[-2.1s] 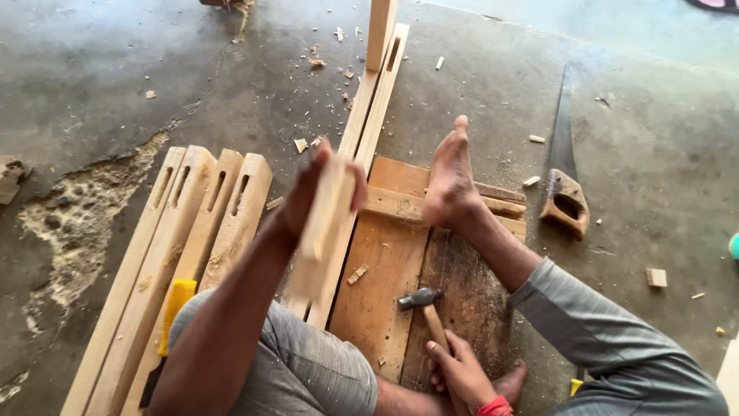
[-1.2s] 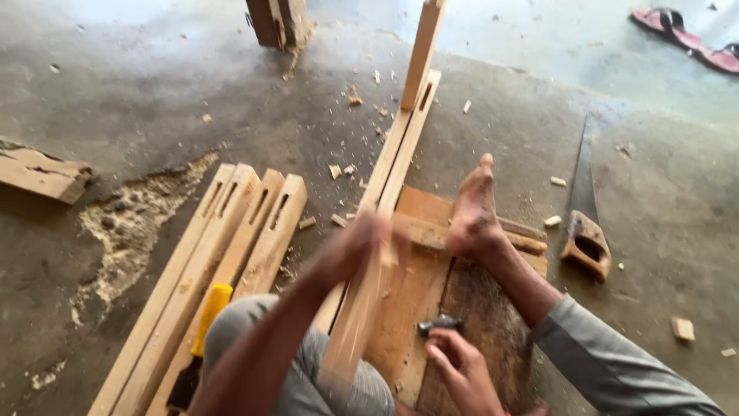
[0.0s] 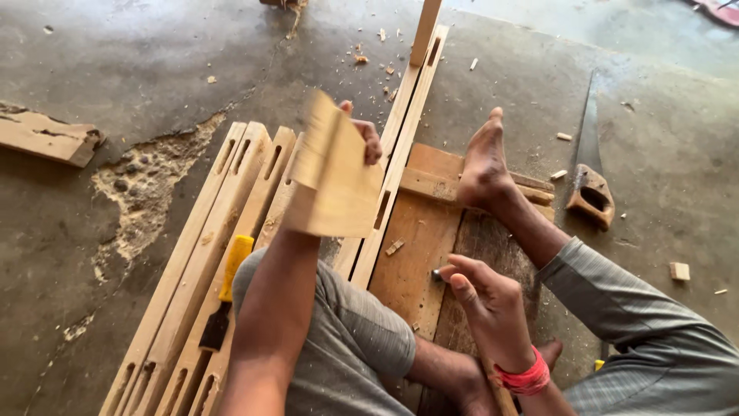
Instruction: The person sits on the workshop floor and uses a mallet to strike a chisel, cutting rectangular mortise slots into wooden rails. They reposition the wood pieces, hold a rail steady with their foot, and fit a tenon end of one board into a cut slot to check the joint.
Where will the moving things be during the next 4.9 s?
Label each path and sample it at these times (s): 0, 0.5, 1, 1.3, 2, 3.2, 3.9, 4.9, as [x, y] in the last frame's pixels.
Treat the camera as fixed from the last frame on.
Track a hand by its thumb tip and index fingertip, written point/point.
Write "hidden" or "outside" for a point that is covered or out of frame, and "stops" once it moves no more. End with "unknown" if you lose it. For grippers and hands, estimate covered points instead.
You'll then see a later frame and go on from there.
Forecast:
wide wooden board with tenon ends: [337, 173] [329, 187] [324, 181] [332, 180] [353, 168] [362, 177] [371, 169] [365, 175]
wooden-handled hammer: [468, 310] [469, 308] [464, 310] [468, 306] outside [447, 71] [694, 155] hidden
left hand: [354, 100]/[371, 138] [354, 118]/[364, 160] [350, 117]/[357, 160] [353, 117]/[374, 143] [359, 126]/[389, 140] [366, 111]/[398, 133] [378, 112]/[401, 140] [378, 119]/[395, 148]
right hand: [454, 276]/[450, 259] [468, 316]/[475, 301] [458, 324]/[462, 304] [458, 318]/[459, 297] [473, 70]/outside [477, 116]/[443, 51] [452, 125]/[454, 113] [502, 95]/[498, 110]

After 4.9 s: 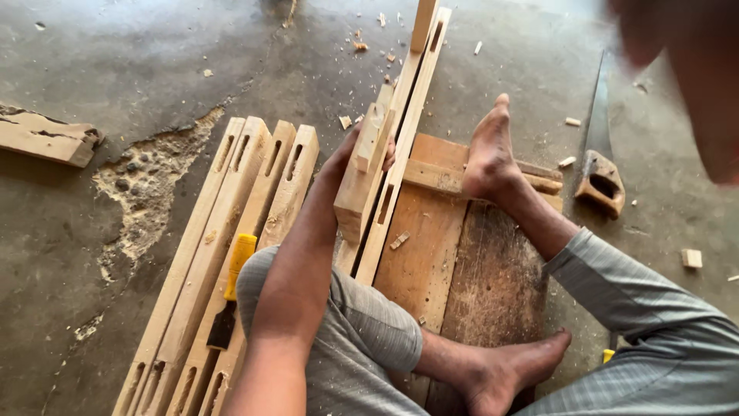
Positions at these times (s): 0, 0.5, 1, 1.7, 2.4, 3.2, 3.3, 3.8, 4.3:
wide wooden board with tenon ends: [366, 168] [365, 164] [367, 159] [382, 160] [377, 157] [383, 159] [408, 168] [451, 213] [456, 213]
wooden-handled hammer: hidden hidden hidden [576, 190] [460, 222] [482, 311] [488, 324] stops
long mortised rail with attached cross board: [348, 252] [348, 252] [348, 252] [348, 252] [348, 252] [348, 252] [371, 188] [344, 195] [349, 194]
left hand: [379, 110]/[397, 139] [377, 108]/[398, 137] [381, 109]/[399, 135] [385, 106]/[403, 111] [370, 146]/[384, 165] [365, 234]/[343, 199] [405, 256]/[369, 226] [476, 294]/[420, 240] [473, 300]/[426, 239]
right hand: [506, 82]/[503, 97] [467, 89]/[473, 84] [445, 115]/[444, 52] [409, 135]/[416, 84] [475, 249]/[469, 203] [460, 299]/[481, 260] [472, 269]/[487, 222] [517, 224]/[522, 199] [515, 222]/[519, 206]

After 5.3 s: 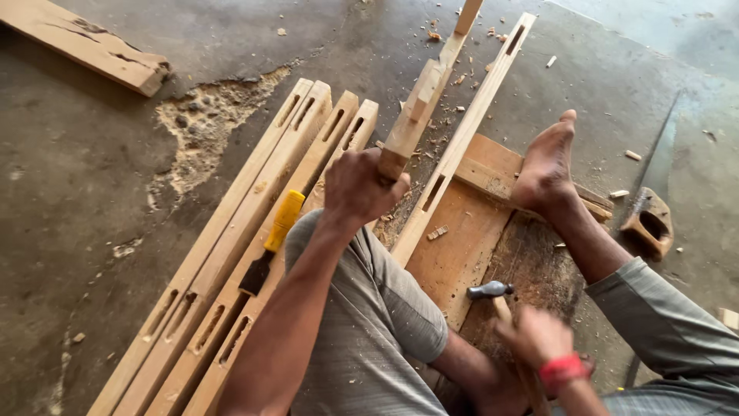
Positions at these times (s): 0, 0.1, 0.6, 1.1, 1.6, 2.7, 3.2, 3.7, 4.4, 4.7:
wide wooden board with tenon ends: [412, 119] [415, 115] [421, 109] [423, 121] [421, 110] [490, 193] [488, 196] [486, 211] [494, 216] [490, 218]
wooden-handled hammer: [507, 324] [503, 323] [532, 166] [486, 137] [627, 36] [509, 319] stops
long mortised rail with attached cross board: [445, 64] [378, 219] [384, 217] [384, 217] [384, 217] [401, 160] [386, 166] [412, 136] [421, 131] [424, 138]
left hand: [406, 177]/[388, 175] [412, 171]/[392, 168] [417, 164]/[395, 170] [419, 161]/[396, 167] [418, 171]/[396, 175] [451, 207]/[459, 181] [473, 223]/[462, 197] [419, 164]/[387, 146] [424, 169]/[394, 149] [427, 173]/[388, 148]
right hand: [496, 325]/[521, 330] [494, 336]/[501, 328] [550, 223]/[536, 198] [520, 182]/[511, 136] [617, 112]/[615, 47] [541, 303]/[529, 302] [543, 213]/[544, 204] [541, 240]/[535, 233] [541, 251]/[538, 243] [536, 254]/[532, 247]

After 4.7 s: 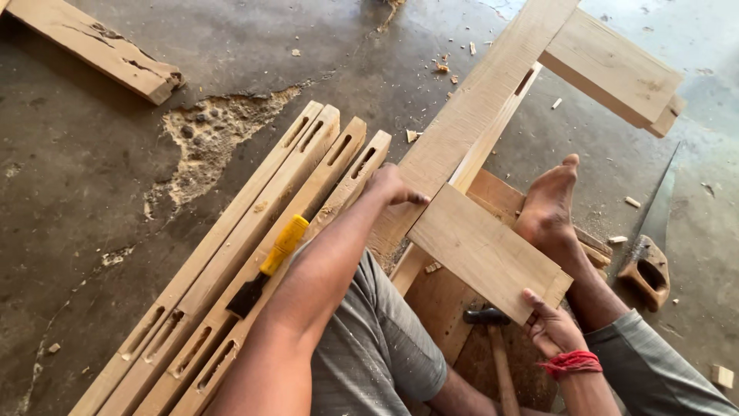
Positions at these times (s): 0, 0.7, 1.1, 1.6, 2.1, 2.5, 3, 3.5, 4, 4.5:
wide wooden board with tenon ends: [487, 252] [495, 247] [484, 206] [437, 164] [461, 154] [470, 150] [463, 144] [463, 142] [459, 152] [456, 152]
wooden-handled hammer: [500, 358] [500, 358] [500, 358] [500, 358] [490, 356] [538, 270] [622, 143] [595, 122] [485, 195] [469, 211]
long mortised rail with attached cross board: [427, 168] [425, 168] [423, 174] [395, 250] [403, 251] [399, 262] [402, 260] [403, 262] [500, 107] [499, 106]
left hand: [428, 203]/[390, 174] [413, 193]/[403, 181] [412, 196]/[408, 195] [432, 184]/[417, 198] [474, 222]/[451, 167] [459, 196]/[442, 196] [455, 198]/[429, 194] [455, 197]/[430, 194] [448, 196]/[429, 197] [453, 203]/[430, 196]
right hand: [531, 294]/[527, 285] [547, 283]/[544, 275] [520, 197]/[553, 166] [438, 135]/[491, 90] [472, 375]/[483, 365] [517, 330]/[518, 293] [557, 220]/[556, 222] [544, 200]/[542, 204] [489, 229]/[491, 235] [477, 240]/[484, 253]

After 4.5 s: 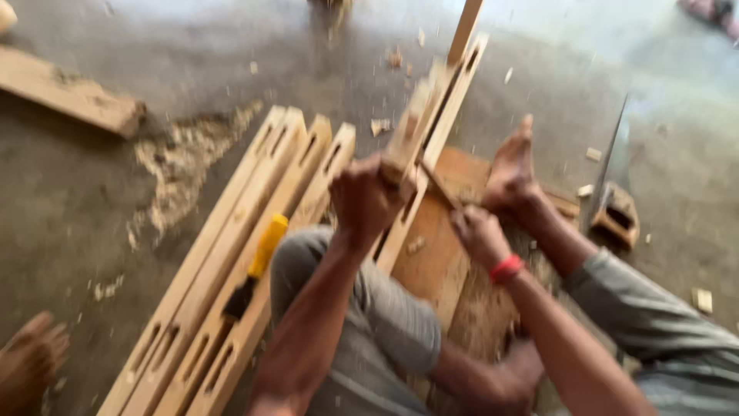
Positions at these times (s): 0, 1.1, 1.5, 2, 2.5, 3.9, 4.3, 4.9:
wide wooden board with tenon ends: [409, 129] [421, 140] [413, 140] [416, 133] [422, 137] [416, 128] [412, 125] [424, 88]
wooden-handled hammer: [439, 187] [446, 201] [526, 101] [457, 172] [448, 196] [443, 190] [535, 111] [556, 74]
long mortised rail with attached cross board: [439, 81] [447, 84] [445, 82] [445, 79] [452, 77] [446, 77] [447, 84] [394, 200]
left hand: [414, 177]/[393, 175] [420, 180]/[395, 181] [416, 179]/[391, 184] [419, 172]/[390, 176] [422, 180]/[400, 176] [415, 173]/[396, 169] [415, 172]/[391, 175] [422, 124]/[405, 124]
right hand: [453, 215]/[462, 226] [457, 226]/[471, 230] [500, 186]/[495, 197] [475, 211]/[477, 222] [458, 226]/[471, 230] [455, 221]/[469, 225] [470, 200]/[487, 186] [522, 142]/[511, 146]

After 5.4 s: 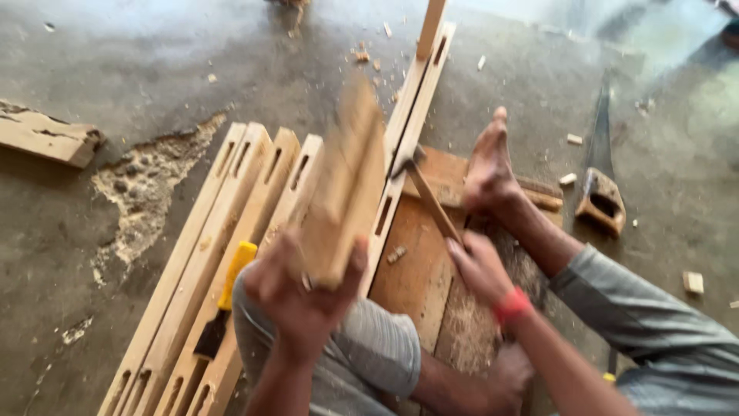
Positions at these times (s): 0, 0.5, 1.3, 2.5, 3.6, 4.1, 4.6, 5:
wide wooden board with tenon ends: [343, 191] [516, 316] [544, 309] [507, 313] [509, 314] [512, 313] [512, 312] [518, 313]
wooden-handled hammer: [431, 202] hidden hidden [540, 403] stops
left hand: [368, 246]/[316, 225] [500, 354]/[495, 331] [485, 394]/[503, 363] outside/[481, 386] outside/[481, 389] outside/[482, 388] outside/[481, 392] outside/[485, 387]
right hand: [450, 243]/[454, 257] [577, 331]/[562, 324] [619, 327]/[612, 306] [590, 341]/[585, 341] [594, 339]/[589, 340] [596, 338]/[591, 339] [598, 338]/[590, 338] [604, 340]/[600, 342]

